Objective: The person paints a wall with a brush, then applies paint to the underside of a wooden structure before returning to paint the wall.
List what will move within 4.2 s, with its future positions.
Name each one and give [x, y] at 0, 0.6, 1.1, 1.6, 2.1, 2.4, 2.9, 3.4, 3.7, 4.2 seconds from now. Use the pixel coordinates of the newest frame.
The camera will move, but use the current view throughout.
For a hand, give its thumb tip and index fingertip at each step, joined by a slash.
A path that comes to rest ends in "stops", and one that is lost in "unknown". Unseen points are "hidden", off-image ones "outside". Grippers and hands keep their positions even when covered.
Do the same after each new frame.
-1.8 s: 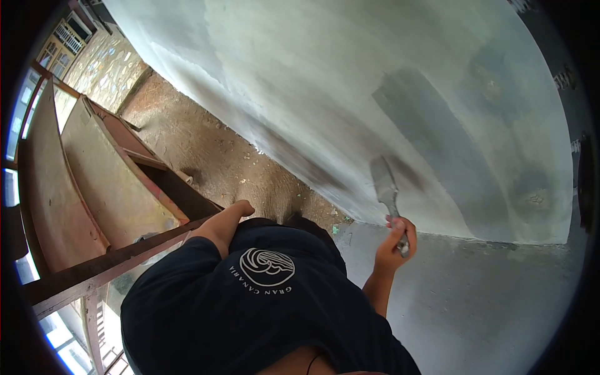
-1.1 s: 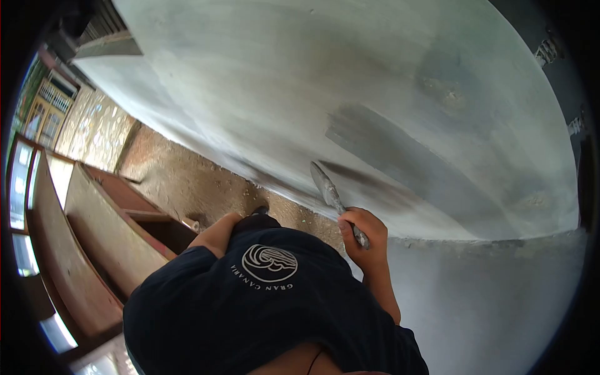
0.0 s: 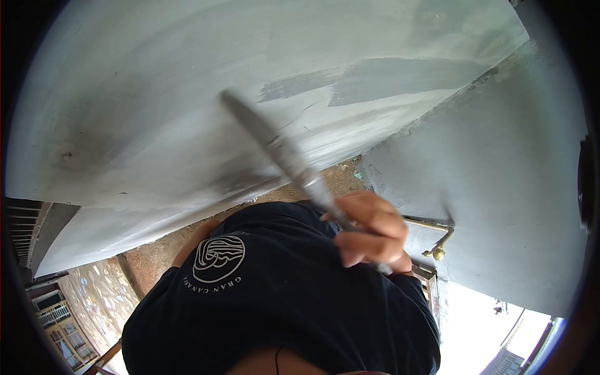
grey paint brush: [302, 173] [284, 176] [423, 145] [309, 159] [243, 202] [360, 153] [248, 215] [243, 200] [386, 160] [258, 196]
left hand: [220, 224]/[219, 225] [219, 226]/[217, 226] [218, 228]/[216, 227] [219, 228]/[217, 226] [210, 245]/[207, 242] [205, 250]/[204, 251] [221, 220]/[221, 225] [216, 225]/[217, 231] [205, 231]/[206, 236] [212, 237]/[213, 233]
right hand: [329, 267]/[337, 233] [295, 255]/[312, 226] [413, 183]/[413, 179] [331, 231]/[340, 211] [258, 270]/[271, 244] [379, 209]/[380, 202] [268, 287]/[281, 267] [261, 284]/[275, 258] [396, 216]/[397, 207] [278, 282]/[291, 258]

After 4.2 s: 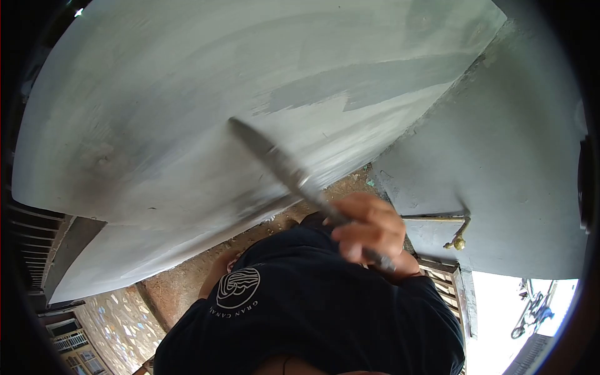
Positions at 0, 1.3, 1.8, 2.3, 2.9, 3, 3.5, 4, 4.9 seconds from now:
grey paint brush: [302, 185] [409, 144] [394, 135] [380, 164] [337, 168] [304, 186] [390, 158] [342, 170] [356, 172]
left hand: [236, 256]/[236, 252] [234, 254]/[231, 254] [262, 237]/[259, 237] [248, 246]/[246, 250] [255, 242]/[251, 243] unknown
right hand: [328, 262]/[337, 237] [409, 180]/[415, 177] [402, 183]/[408, 174] [370, 223]/[386, 209] [333, 210]/[343, 201] [313, 242]/[324, 227] [390, 201]/[394, 195] [360, 217]/[364, 210] [381, 219]/[382, 212]

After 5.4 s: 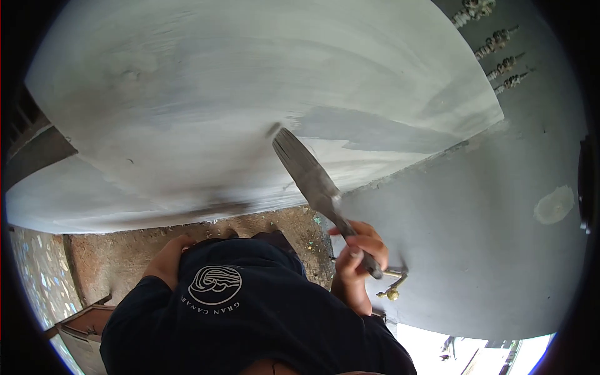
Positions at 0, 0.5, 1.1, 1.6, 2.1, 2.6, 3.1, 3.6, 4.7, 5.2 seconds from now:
grey paint brush: [326, 202] [342, 198] [402, 190] [412, 184] [418, 174] [426, 173] [417, 174] [307, 215] outside hidden
left hand: [197, 241]/[192, 245] [208, 235]/[201, 236] [215, 235]/[215, 231] [232, 234]/[228, 232] [248, 233]/[244, 237] [244, 258]/[242, 260] [255, 270]/[258, 276] [270, 279]/[262, 282] [262, 336]/[254, 356] [244, 353]/[251, 367]
right hand: [348, 245]/[349, 237] [339, 235]/[344, 229] [404, 218]/[405, 216] [419, 211]/[424, 207] [420, 204]/[431, 193] [429, 203]/[438, 192] [430, 195]/[431, 190] [321, 201]/[318, 204] outside outside

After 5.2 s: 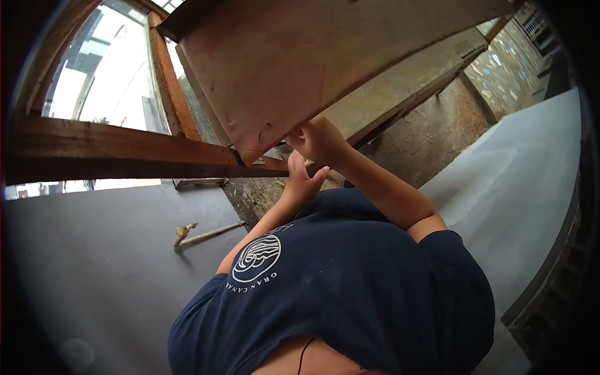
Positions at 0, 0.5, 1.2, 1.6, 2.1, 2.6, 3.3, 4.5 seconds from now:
grey paint brush: hidden hidden hidden hidden hidden [295, 135] [301, 131] [303, 124]
left hand: [324, 169]/[310, 148] [321, 161]/[295, 147] [323, 174]/[290, 147] [322, 175]/[295, 150] [320, 179]/[295, 154] [316, 186]/[296, 160] [310, 188]/[296, 163] [308, 185]/[293, 172]
right hand: [283, 138]/[282, 125] [263, 132]/[255, 120] [270, 124]/[263, 112] [273, 128]/[267, 117] [281, 126]/[275, 118] [289, 143]/[286, 133] [299, 131]/[302, 125] [308, 115]/[309, 117]

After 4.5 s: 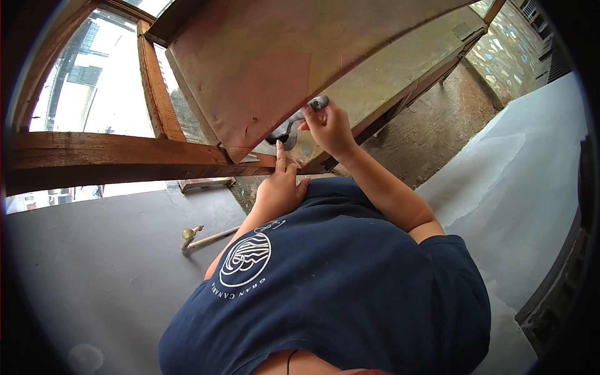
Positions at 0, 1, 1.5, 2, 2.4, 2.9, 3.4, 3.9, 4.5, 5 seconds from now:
grey paint brush: [296, 117] [299, 116] [301, 122] [296, 130] hidden hidden hidden hidden hidden hidden
right hand: [300, 107]/[303, 110] [313, 99]/[311, 104] [297, 129]/[294, 116] [297, 137]/[290, 126] [284, 112]/[289, 108] [303, 86]/[296, 90] [302, 89]/[296, 91] [303, 89]/[297, 92] [304, 88]/[301, 96] [307, 90]/[303, 96]

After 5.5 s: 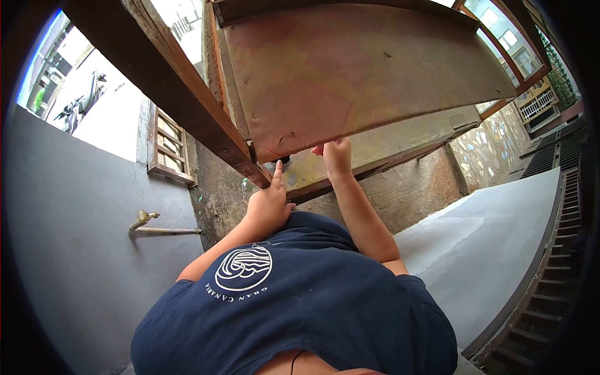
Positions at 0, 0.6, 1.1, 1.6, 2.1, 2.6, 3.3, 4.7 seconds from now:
grey paint brush: hidden hidden hidden hidden hidden hidden [332, 142] [408, 216]
right hand: [325, 128]/[320, 133] [326, 127]/[321, 133] [326, 129]/[321, 135] [327, 130]/[321, 135] [328, 133]/[321, 138] [328, 130]/[322, 136] [337, 134]/[334, 137] [412, 254]/[409, 244]

